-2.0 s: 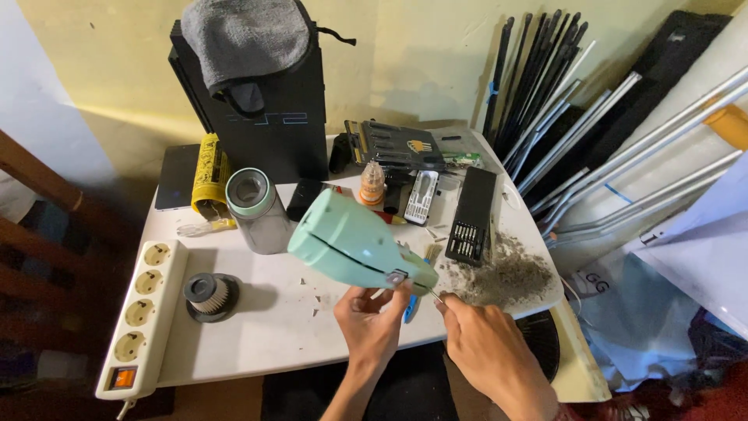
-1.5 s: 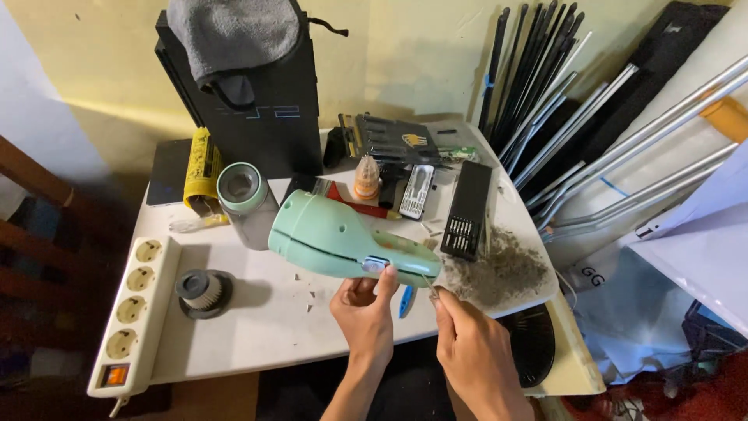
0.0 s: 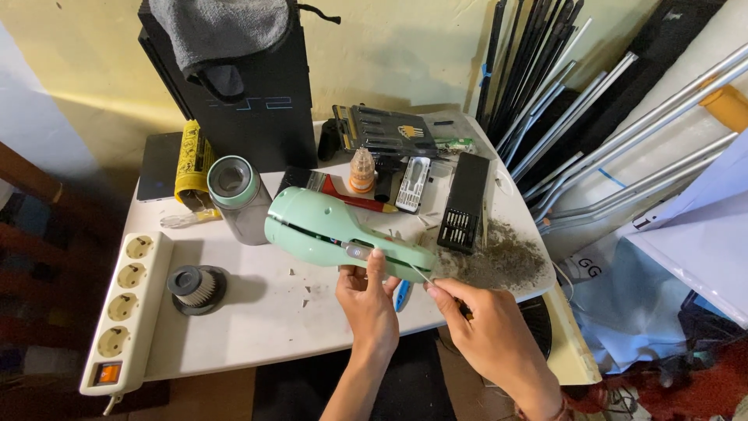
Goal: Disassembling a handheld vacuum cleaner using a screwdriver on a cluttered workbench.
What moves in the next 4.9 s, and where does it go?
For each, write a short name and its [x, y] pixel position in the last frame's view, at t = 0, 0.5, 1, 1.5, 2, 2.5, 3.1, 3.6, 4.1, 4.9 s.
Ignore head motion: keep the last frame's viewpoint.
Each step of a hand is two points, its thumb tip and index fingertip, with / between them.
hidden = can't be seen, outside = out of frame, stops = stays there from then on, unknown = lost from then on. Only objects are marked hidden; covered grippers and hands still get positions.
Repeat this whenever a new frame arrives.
mint green handheld vacuum body: [342, 237] [343, 234] [339, 239] [328, 240] [323, 241] [325, 239] [332, 245] [353, 251] [339, 241] [350, 247]
long screwdriver with black and yellow handle: [437, 289] [465, 311] [441, 310] [427, 308] [419, 317] [430, 321] [427, 313] [443, 329] [467, 287] [418, 267]
left hand: [373, 252]/[377, 249] [373, 257]/[375, 249] [361, 258]/[369, 256] [348, 258]/[355, 259] [335, 258]/[349, 257] [343, 259]/[354, 253] [335, 258]/[364, 249] [341, 261]/[367, 256] [327, 249]/[347, 242] [346, 257]/[370, 260]
right hand: [429, 292]/[434, 282] [452, 312]/[456, 305] [438, 315]/[436, 304] [426, 315]/[422, 300] [416, 323]/[409, 312] [432, 327]/[431, 317] [427, 321]/[426, 303] [437, 341]/[424, 344] [451, 311]/[462, 319] [382, 300]/[403, 281]

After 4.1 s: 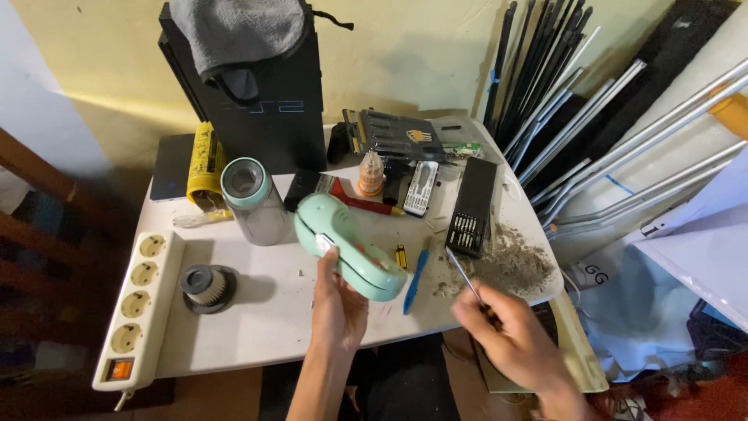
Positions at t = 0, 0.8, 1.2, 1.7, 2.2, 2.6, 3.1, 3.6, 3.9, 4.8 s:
mint green handheld vacuum body: [346, 244] [357, 251] [356, 251] [348, 252] [314, 266] [310, 270] [308, 268] [312, 257] [314, 257] [321, 257]
long screwdriver with black and yellow handle: [473, 291] [424, 272] [424, 272] [420, 270] [420, 263] [385, 252] [403, 261] [399, 257] [433, 252] [412, 248]
small yellow screwdriver: hidden hidden hidden hidden [369, 263] [369, 263] [377, 259] [394, 281] [405, 295] [405, 295]
left hand: [333, 253]/[354, 246] [353, 260]/[377, 264] [357, 264]/[377, 261] [356, 273]/[370, 266] [332, 287]/[337, 278] [327, 288]/[332, 280] [331, 282]/[331, 279] [341, 274]/[336, 267] [345, 274]/[341, 265] [350, 276]/[347, 267]
right hand: [457, 315]/[468, 323] [389, 304]/[410, 285] [389, 303]/[416, 292] [391, 312]/[414, 295] [399, 267]/[413, 270] [366, 277]/[380, 264] [389, 260]/[392, 260] [387, 256]/[390, 254] [411, 255]/[413, 255] [387, 266]/[403, 259]

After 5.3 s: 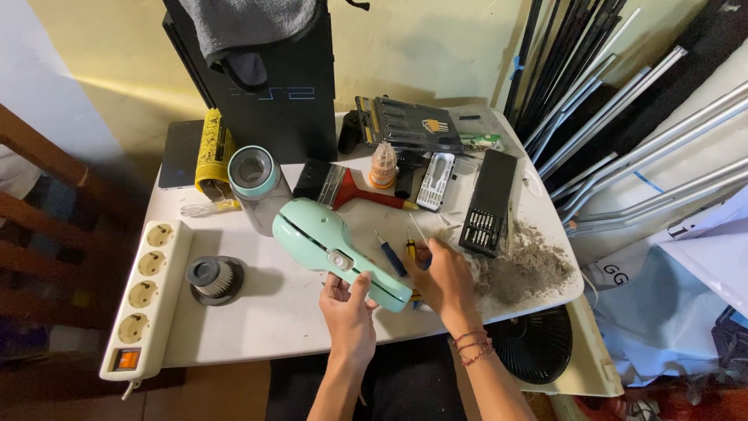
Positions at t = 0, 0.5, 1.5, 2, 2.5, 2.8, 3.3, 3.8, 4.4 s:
mint green handheld vacuum body: [335, 251] [331, 249] [331, 249] [331, 251] [333, 243] [350, 246] [369, 250] [368, 241] [351, 243]
long screwdriver with black and yellow handle: [425, 241] [435, 276] [408, 292] [415, 294] [413, 296] [454, 276] [427, 285] [419, 280] [432, 270]
small yellow screwdriver: [410, 249] [419, 276] [402, 293] [406, 294] [402, 295] [368, 278] [331, 238] [329, 217] [296, 230]
left hand: [364, 273]/[361, 262] [361, 268]/[353, 256] [373, 269]/[358, 262] [375, 271]/[359, 263] [378, 268]/[368, 255] [354, 261]/[370, 254] [330, 255]/[359, 251] [346, 265]/[370, 254] [301, 261]/[336, 244]
right hand: [402, 256]/[418, 252] [414, 282]/[419, 271] [392, 301]/[408, 293] [396, 298]/[413, 295] [384, 303]/[409, 290] [406, 319]/[418, 267] [392, 302]/[393, 262] [384, 287]/[384, 252] [388, 289]/[394, 245]

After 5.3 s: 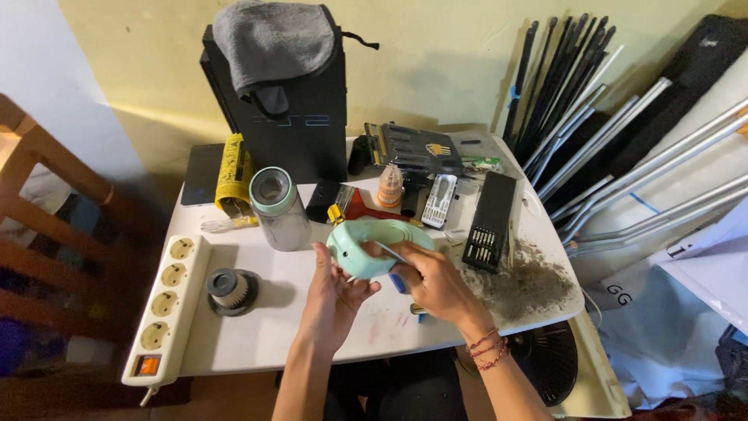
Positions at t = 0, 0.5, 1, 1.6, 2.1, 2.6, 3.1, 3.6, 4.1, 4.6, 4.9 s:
mint green handheld vacuum body: [374, 246] [381, 238] [374, 245] [367, 246] [366, 243] [361, 246] [356, 247] [356, 251] [351, 254] [354, 257] [361, 261]
long screwdriver with black and yellow handle: [401, 260] [412, 242] [406, 236] [443, 294] [445, 299] [439, 293] [434, 292] [442, 295] [438, 301] [450, 308] [411, 299]
left hand: [317, 246]/[362, 251] [401, 265]/[389, 240] [397, 271]/[382, 244] [356, 248]/[357, 228] [367, 251]/[357, 226] [374, 255]/[358, 230] [371, 255]/[354, 231] [390, 267]/[359, 235] [381, 270]/[355, 235] [394, 275]/[368, 245] [408, 279]/[376, 249]
right hand: [392, 271]/[384, 248] [393, 248]/[390, 228] [382, 251]/[384, 225] [441, 302]/[431, 274] [453, 316]/[432, 278] [443, 307]/[431, 279] [431, 303]/[426, 273] [442, 303]/[439, 282] [432, 305]/[429, 278] [450, 316]/[439, 295] [420, 310]/[411, 294]

